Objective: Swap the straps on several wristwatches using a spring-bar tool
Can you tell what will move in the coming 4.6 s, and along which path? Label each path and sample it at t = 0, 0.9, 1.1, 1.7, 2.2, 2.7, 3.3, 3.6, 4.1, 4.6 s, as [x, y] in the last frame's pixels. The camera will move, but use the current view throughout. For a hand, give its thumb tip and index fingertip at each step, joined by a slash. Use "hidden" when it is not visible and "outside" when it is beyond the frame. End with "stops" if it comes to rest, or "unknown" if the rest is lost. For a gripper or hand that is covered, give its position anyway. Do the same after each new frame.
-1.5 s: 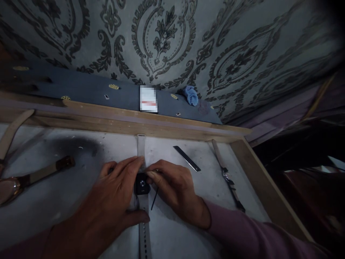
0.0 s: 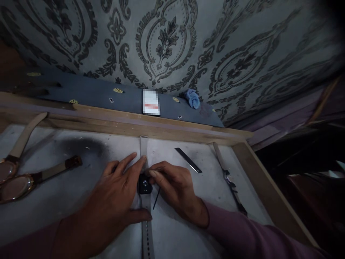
short grey strap with buckle: [144, 150] [144, 150] [143, 150] [143, 150] [144, 151] [144, 151] [143, 150] [144, 150] [152, 157] [144, 148]
left hand: [145, 205]/[146, 161] [148, 204]/[146, 162] [149, 204]/[147, 161] [151, 205]/[148, 161] [149, 206]/[147, 161] [147, 205]/[146, 161] [147, 204]/[146, 160] [145, 206]/[147, 160] [136, 177]/[144, 158] [146, 157]/[139, 167]
right hand: [150, 170]/[147, 176] [148, 172]/[145, 176] [148, 172]/[145, 177] [148, 173]/[145, 178] [152, 172]/[148, 176] [152, 171]/[148, 176] [149, 176]/[144, 178] [148, 191]/[142, 194] [149, 195]/[142, 197] [145, 198]/[141, 199]

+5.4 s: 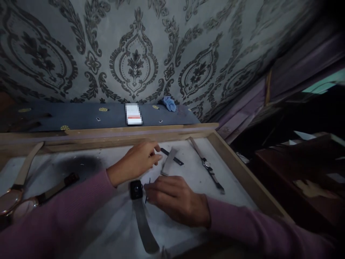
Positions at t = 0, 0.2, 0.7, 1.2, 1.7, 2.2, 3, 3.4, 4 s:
black square smartwatch body: [136, 190] [137, 195] [125, 216] [134, 215] [135, 209] [137, 208] [143, 199] stops
short grey strap with buckle: [169, 162] [169, 162] [176, 165] [177, 168] [173, 161] [131, 161] stops
long grey perforated strap: [144, 227] [142, 216] [114, 198] [126, 187] [133, 179] [134, 183] [136, 165] stops
small pin tool with loop handle: hidden hidden [140, 192] [140, 192] [140, 192] [140, 192] [146, 180] [146, 179] [148, 182]
left hand: [159, 158]/[160, 157] [140, 178]/[150, 181] [119, 216]/[123, 214] [131, 211]/[137, 208] [132, 208]/[138, 210] [132, 208]/[138, 208] [143, 200]/[145, 187] [149, 202]/[144, 187] [151, 201]/[145, 189]
right hand: [152, 197]/[147, 201] [164, 199]/[159, 199] [171, 179]/[170, 187] [151, 195]/[150, 199] [165, 172]/[166, 178] [138, 178]/[132, 180] [145, 181]/[147, 190] [147, 179]/[148, 189] [146, 183]/[148, 193]

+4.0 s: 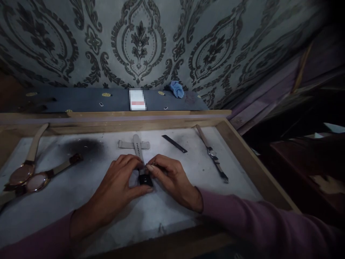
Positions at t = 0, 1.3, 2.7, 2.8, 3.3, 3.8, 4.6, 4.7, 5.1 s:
left hand: [151, 183]/[146, 172] [145, 183]/[143, 170] [146, 186]/[144, 170] [146, 186]/[144, 170] [147, 186]/[144, 172] [147, 185]/[144, 170] [143, 182]/[145, 168] [143, 179]/[145, 165] [141, 174]/[137, 157]
right hand: [147, 166]/[148, 175] [149, 162]/[149, 169] [147, 165]/[148, 172] [148, 163]/[148, 171] [146, 164]/[147, 171] [143, 167]/[144, 174] [150, 159]/[148, 168] [149, 163]/[146, 169] [143, 177]/[143, 167]

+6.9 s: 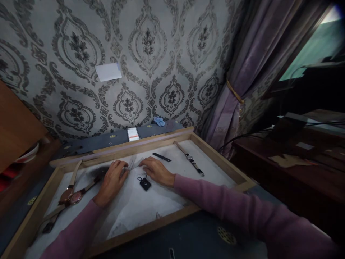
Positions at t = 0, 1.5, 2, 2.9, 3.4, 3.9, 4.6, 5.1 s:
black square smartwatch body: [145, 184] [143, 185] [146, 176] [154, 158] [163, 151] [151, 159] [141, 167] [141, 171]
short grey strap with buckle: [131, 163] hidden [126, 168] [121, 171] [118, 172] stops
long grey perforated strap: [125, 168] hidden [124, 167] [139, 159] [155, 147] [135, 158] [124, 160] [121, 171]
right hand: [146, 169]/[140, 168] [140, 192]/[143, 182] [141, 179]/[140, 179] [145, 160]/[151, 161] [156, 144]/[161, 149] [144, 153]/[149, 159] [132, 164]/[140, 168] [134, 175]/[135, 171]

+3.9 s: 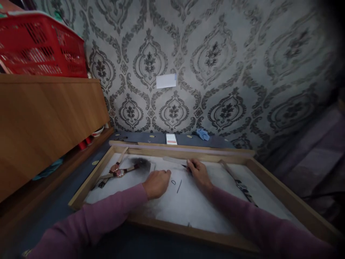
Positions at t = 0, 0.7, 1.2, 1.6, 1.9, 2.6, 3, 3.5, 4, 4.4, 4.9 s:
black square smartwatch body: [190, 168] [181, 171] [180, 174] [183, 173] [181, 173] [181, 177] stops
long grey perforated strap: [174, 160] [166, 158] [164, 166] [163, 168] [162, 168] [162, 170] [162, 173] [165, 180] [164, 178] [165, 181] [166, 183]
right hand: [185, 159]/[188, 167] [175, 164]/[179, 171] [175, 175]/[173, 171] [177, 173]/[175, 174] [177, 175]/[175, 177] [176, 176]/[175, 180] [176, 177]/[177, 182] [177, 177]/[173, 178] stops

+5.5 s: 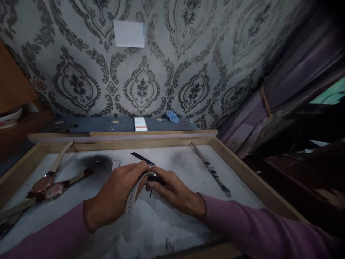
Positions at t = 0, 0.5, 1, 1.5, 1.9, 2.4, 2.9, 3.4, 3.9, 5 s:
long grey perforated strap: [131, 197] [128, 190] [126, 191] [130, 199] [132, 201] [132, 202] [133, 202] [135, 206] [135, 210] [132, 212]
left hand: [149, 176]/[149, 182] [148, 172]/[146, 180] [149, 173]/[147, 180] [150, 177]/[150, 181] [147, 177]/[149, 182] [148, 178]/[148, 185] [150, 179]/[150, 184] [148, 180]/[150, 187] [145, 184]/[150, 196] [146, 184]/[153, 192]
right hand: [147, 182]/[147, 186] [149, 181]/[147, 185] [149, 181]/[147, 185] [151, 179]/[149, 184] [151, 180]/[148, 183] [149, 182]/[147, 183] [150, 184]/[151, 187] [150, 186]/[152, 189] [148, 187]/[154, 191] [150, 188]/[156, 189]

